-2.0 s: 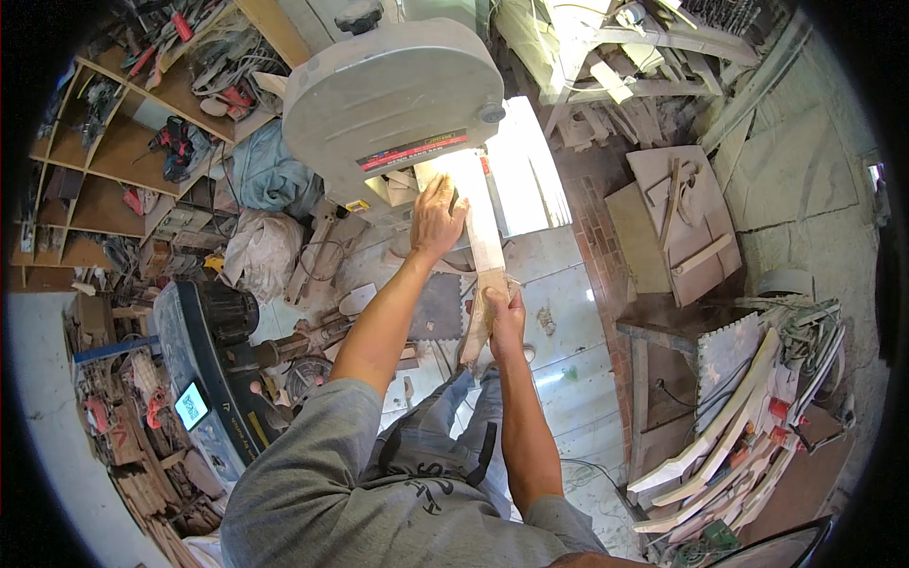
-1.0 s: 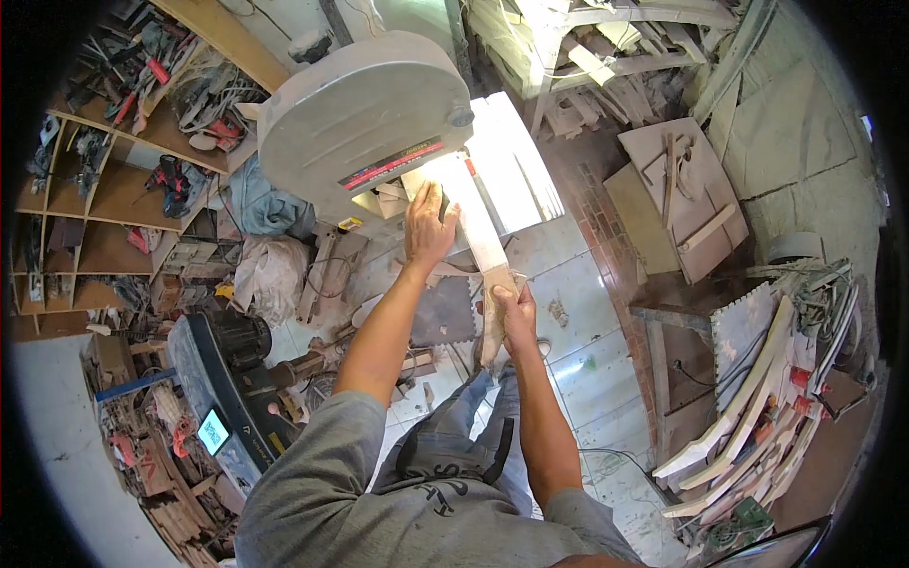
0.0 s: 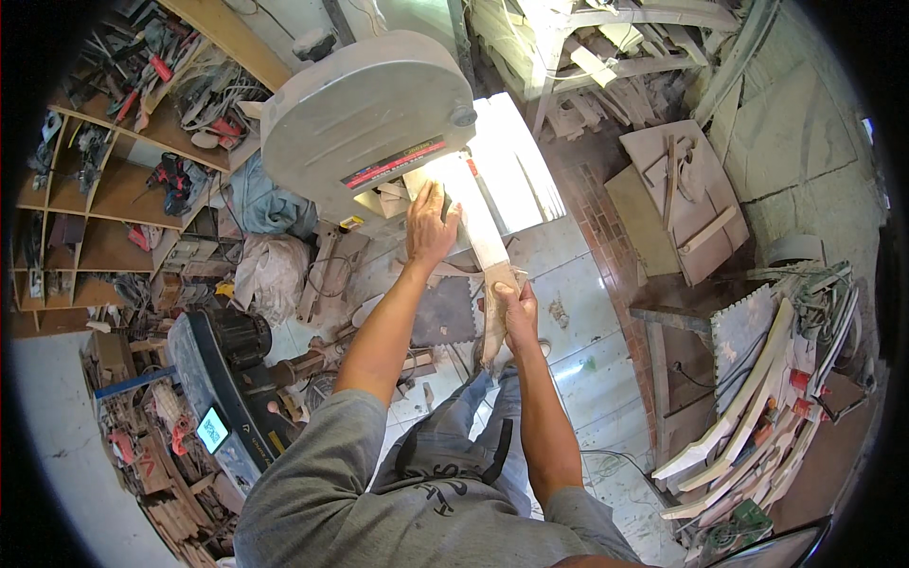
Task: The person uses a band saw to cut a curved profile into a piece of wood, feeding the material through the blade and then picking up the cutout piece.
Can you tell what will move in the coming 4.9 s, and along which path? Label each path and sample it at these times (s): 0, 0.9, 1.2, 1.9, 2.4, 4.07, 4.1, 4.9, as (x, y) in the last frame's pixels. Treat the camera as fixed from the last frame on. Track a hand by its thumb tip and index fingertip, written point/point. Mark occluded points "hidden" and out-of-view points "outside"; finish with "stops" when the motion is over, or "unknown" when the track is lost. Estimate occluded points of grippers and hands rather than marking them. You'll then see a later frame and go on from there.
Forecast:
right hand: (498, 286)/(501, 273) (497, 284)/(500, 270) (497, 282)/(500, 268) (505, 300)/(508, 290) (503, 310)/(503, 302) (495, 308)/(498, 303) stops

